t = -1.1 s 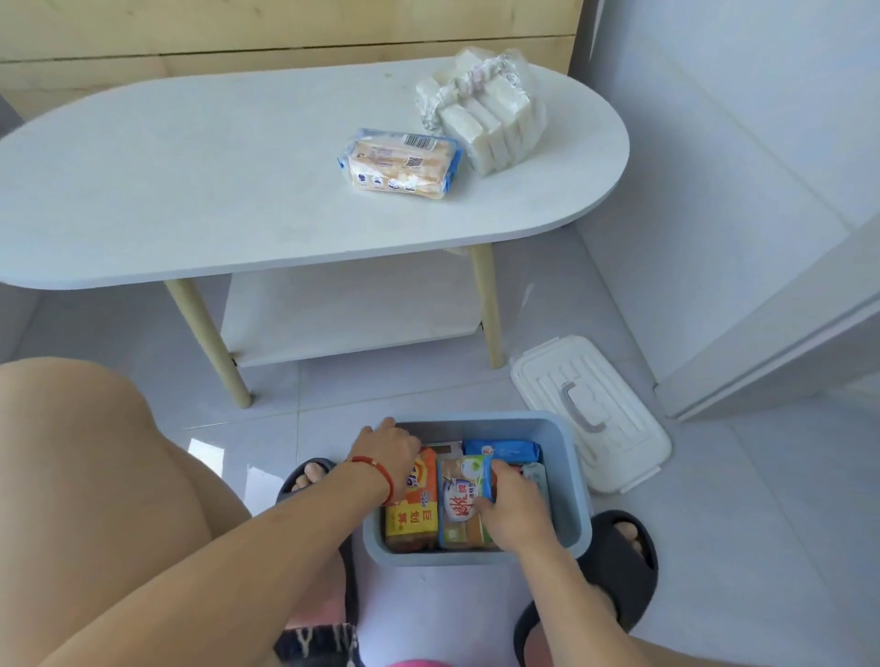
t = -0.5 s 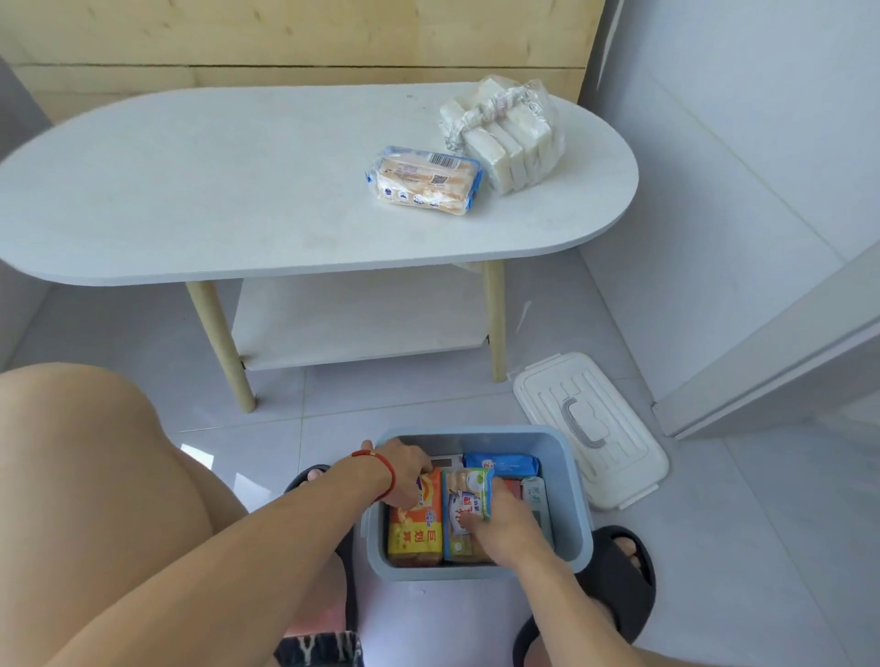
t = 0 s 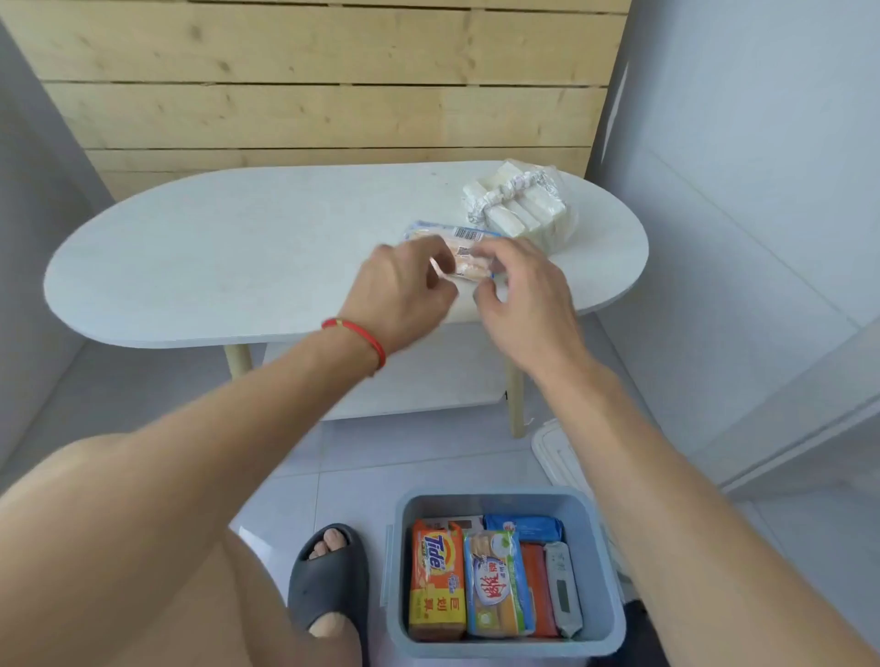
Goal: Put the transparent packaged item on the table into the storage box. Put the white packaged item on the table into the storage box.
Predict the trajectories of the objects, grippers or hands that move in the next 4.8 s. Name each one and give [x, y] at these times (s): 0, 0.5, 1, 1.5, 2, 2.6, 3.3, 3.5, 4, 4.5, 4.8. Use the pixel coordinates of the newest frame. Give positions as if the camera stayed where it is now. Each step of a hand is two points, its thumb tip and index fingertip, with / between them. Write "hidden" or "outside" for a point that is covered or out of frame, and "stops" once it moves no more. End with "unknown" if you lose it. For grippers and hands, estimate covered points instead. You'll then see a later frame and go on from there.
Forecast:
transparent pack with blue ends: [455, 250] [454, 285] [480, 505] [469, 518] [455, 517] [460, 509] stops
clear bag of white bars: [520, 206] [520, 206] [520, 206] [520, 206] [520, 206] [520, 206] [518, 215] [532, 243] [602, 489] [544, 545] [543, 555]
left hand: [437, 284]/[449, 272] [417, 263]/[408, 249] [454, 494]/[442, 511] [427, 503]/[411, 512] [422, 558]/[437, 519] [470, 263]/[493, 254] [470, 262]/[479, 241] [485, 276]/[501, 278] [452, 493]/[460, 470] [436, 535]/[436, 499] [417, 524]/[398, 502]
right hand: [489, 282]/[477, 245] [460, 330]/[463, 285] [504, 520]/[495, 488] [493, 522]/[491, 498] [497, 546]/[463, 506] [539, 264]/[520, 248] [491, 208]/[530, 184] [508, 237]/[546, 201] [591, 478]/[615, 441] [522, 553]/[569, 538] [529, 574]/[540, 536]

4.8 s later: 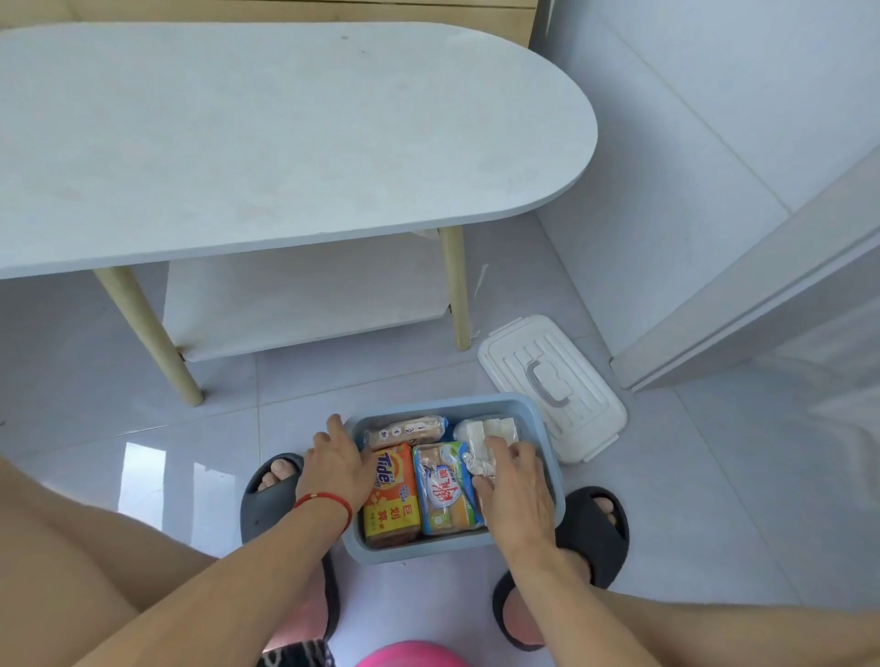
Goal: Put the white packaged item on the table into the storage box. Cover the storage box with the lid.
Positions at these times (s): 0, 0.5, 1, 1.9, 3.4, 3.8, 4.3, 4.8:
white lid with gray handle: [553, 386] [553, 386] [557, 383] [555, 402] [447, 458] [449, 458] [448, 458] [505, 385]
blue storage box: [451, 477] [451, 477] [451, 477] [451, 477] [451, 477] [451, 477] [446, 475] [502, 407]
left hand: [365, 445]/[343, 426] [356, 434]/[346, 423] [381, 416]/[357, 390] [502, 421]/[503, 383] [356, 437]/[332, 419] [359, 442]/[345, 469] [346, 449]/[335, 459] [419, 398]/[406, 399]
right hand: [478, 475]/[488, 440] [576, 410]/[565, 410] [575, 435]/[616, 426] [582, 453]/[616, 446] [539, 433]/[545, 421] [537, 437]/[537, 459] [551, 446]/[546, 446] [595, 406]/[604, 382]

